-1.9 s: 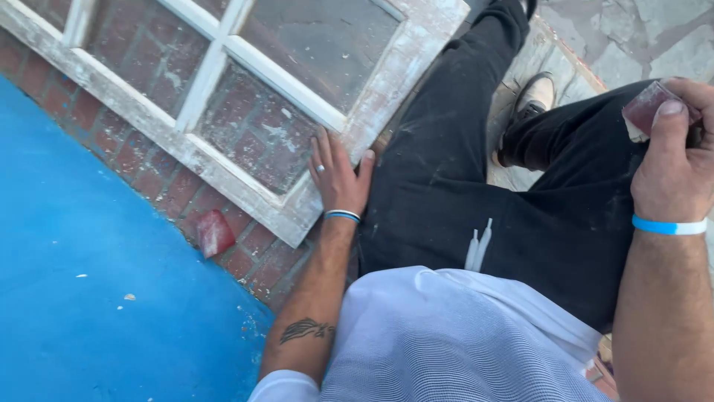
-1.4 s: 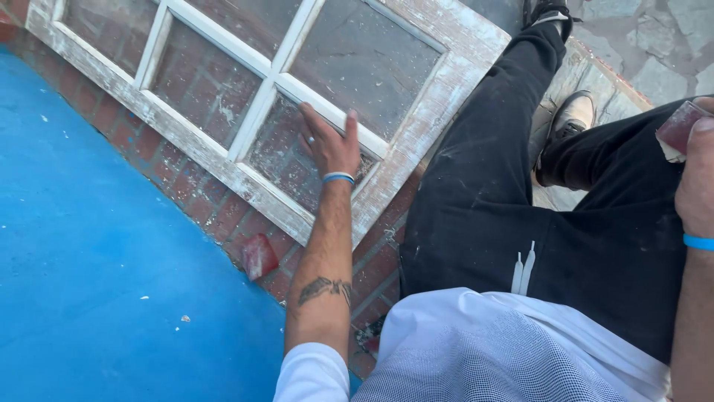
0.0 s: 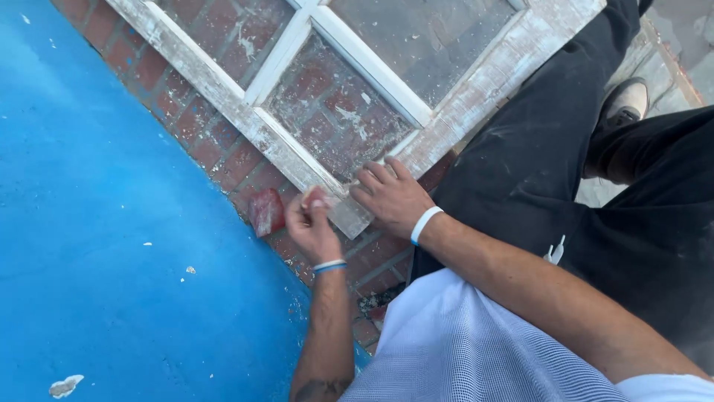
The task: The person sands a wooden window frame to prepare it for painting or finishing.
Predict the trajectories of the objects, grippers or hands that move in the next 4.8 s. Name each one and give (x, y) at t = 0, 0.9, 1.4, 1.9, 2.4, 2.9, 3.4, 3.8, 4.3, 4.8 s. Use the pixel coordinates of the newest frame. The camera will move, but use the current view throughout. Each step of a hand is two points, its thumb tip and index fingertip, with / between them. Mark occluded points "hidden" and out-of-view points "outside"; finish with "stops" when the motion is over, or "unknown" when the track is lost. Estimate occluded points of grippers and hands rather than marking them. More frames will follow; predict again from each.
white six-pane wooden window frame: (318, 56) (326, 37) (338, 23) outside outside outside (338, 15) (323, 36) (317, 52) (308, 57)
small folded reddish sandpaper piece: (316, 199) (351, 146) hidden hidden hidden hidden hidden hidden hidden hidden
left hand: (319, 202)/(310, 199) (354, 146)/(352, 140) (356, 162)/(365, 140) (358, 162)/(363, 139) (385, 154)/(384, 132) (403, 147)/(399, 117) (358, 133)/(349, 106) (372, 143)/(347, 98) (399, 164)/(388, 119) (371, 134)/(342, 101)
right hand: (372, 212)/(366, 194) (453, 129)/(430, 126) (433, 141)/(405, 142) (500, 58)/(512, 45) outside outside/(520, 13) (489, 44)/(516, 45) (491, 51)/(519, 43) (522, 44)/(506, 45) (524, 60)/(503, 59)

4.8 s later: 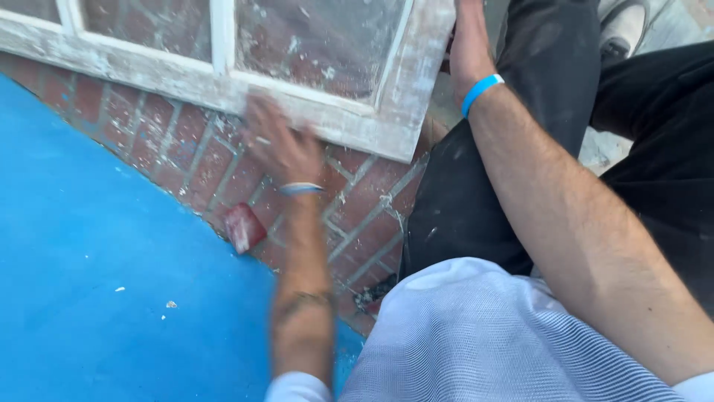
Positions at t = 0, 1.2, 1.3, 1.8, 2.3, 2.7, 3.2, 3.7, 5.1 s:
white six-pane wooden window frame: (240, 50) (236, 2) (231, 5) outside outside (218, 22) (223, 6) (226, 9) (238, 19)
left hand: (318, 127)/(280, 96) (389, 153)/(361, 114) (371, 150)/(344, 116) (413, 151)/(398, 106) (434, 160)/(410, 116) (432, 164)/(413, 120) (395, 156)/(360, 114) (351, 147)/(328, 111) (376, 159)/(365, 126)
right hand: (468, 9)/(450, 9) (438, 36)/(448, 22) (437, 35)/(448, 22) (436, 42)/(449, 30) (443, 38)/(454, 30) (434, 47)/(448, 36) (441, 42)/(453, 28) (437, 38)/(455, 29) (424, 53)/(454, 23)

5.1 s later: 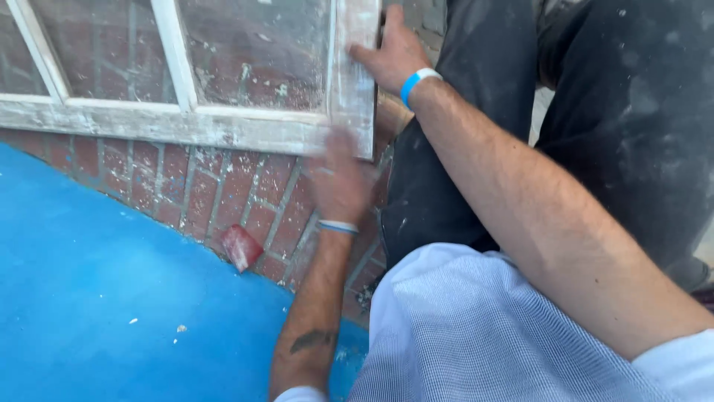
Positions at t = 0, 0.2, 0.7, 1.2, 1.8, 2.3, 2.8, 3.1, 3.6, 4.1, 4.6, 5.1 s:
white six-pane wooden window frame: (178, 56) (176, 49) (172, 48) (162, 43) (160, 62) (161, 58) (158, 51) (179, 74) (169, 75) (173, 86) (171, 80) (180, 79)
left hand: (342, 158)/(323, 129) (344, 157)/(307, 131) (353, 160)/(324, 131) (319, 151)/(287, 126) (300, 149)/(263, 122) (292, 155)/(249, 122) (252, 134)/(204, 117) (232, 137)/(190, 112) (241, 128)/(208, 111) (301, 153)/(272, 113) (352, 171)/(313, 124) (340, 161)/(308, 125)
right hand: (360, 49)/(383, 15) (352, 65)/(381, 16) (356, 63)/(379, 18) (354, 63)/(376, 12) (358, 64)/(382, 17) (355, 61)/(384, 17) (351, 52)/(383, 20) (355, 52)/(387, 13) (357, 41)/(387, 3) stops

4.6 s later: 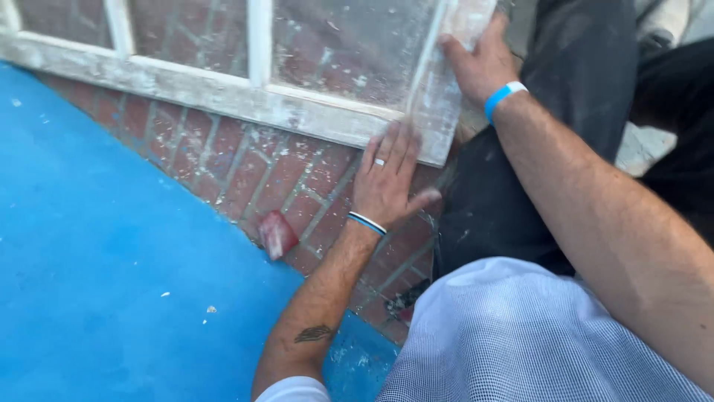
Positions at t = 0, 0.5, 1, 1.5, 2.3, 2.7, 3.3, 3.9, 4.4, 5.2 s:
white six-pane wooden window frame: (251, 50) (260, 51) (259, 51) (254, 42) outside outside (243, 23) outside outside (273, 58)
left hand: (421, 173)/(389, 118) (405, 160)/(382, 119) (330, 128)/(305, 99) (385, 150)/(378, 117) (398, 160)/(377, 115) (397, 161)/(364, 113) (263, 98)/(227, 69) (308, 142)/(282, 97) (315, 139)/(283, 102) (434, 176)/(416, 134)
right hand: (450, 39)/(486, 16) (450, 39)/(483, 18) (470, 32)/(479, 17) (457, 51)/(468, 25) (464, 50)/(479, 21) (458, 22)/(475, 20) (483, 11)/(491, 4) (484, 15)/(487, 8) (480, 15)/(482, 13) (492, 20)/(487, 21)

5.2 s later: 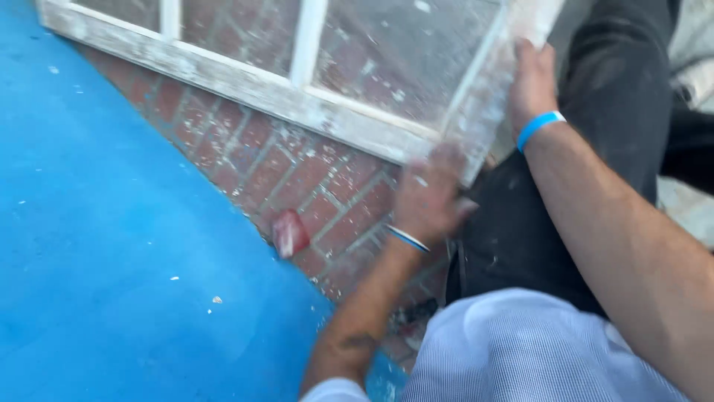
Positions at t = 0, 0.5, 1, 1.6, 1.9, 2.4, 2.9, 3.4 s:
white six-pane wooden window frame: (307, 50) (305, 59) (302, 47) (298, 51) (284, 33) (296, 46) (289, 27) (290, 21)
left hand: (453, 184)/(441, 141) (371, 134)/(335, 101) (402, 142)/(377, 108) (416, 182)/(411, 131) (468, 187)/(457, 136) (400, 156)/(398, 109) (430, 218)/(414, 206) (396, 151)/(358, 108)
right hand: (528, 39)/(521, 40) (528, 36)/(518, 24) (534, 33)/(521, 21) (528, 38)/(521, 26) stops

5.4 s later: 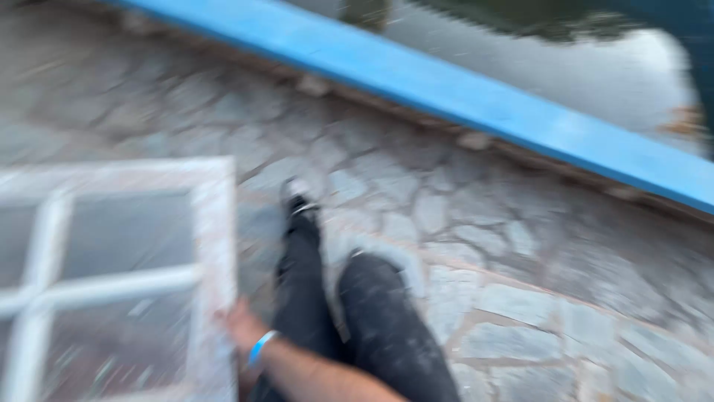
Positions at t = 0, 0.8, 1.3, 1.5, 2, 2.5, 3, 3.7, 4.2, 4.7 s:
white six-pane wooden window frame: (78, 290) (21, 332) (9, 332) (3, 331) (0, 338) (8, 332) outside outside outside outside
small folded reddish sandpaper piece: hidden outside (161, 392) (137, 389) (152, 393) (154, 395) (173, 399) (176, 395) (186, 396) (184, 397)
right hand: (224, 305)/(236, 303) (210, 308)/(237, 289) (209, 310)/(236, 293) (208, 311)/(234, 294) (207, 313)/(232, 295) (208, 311)/(234, 293) (229, 307)/(245, 292) (221, 307)/(240, 290) stops

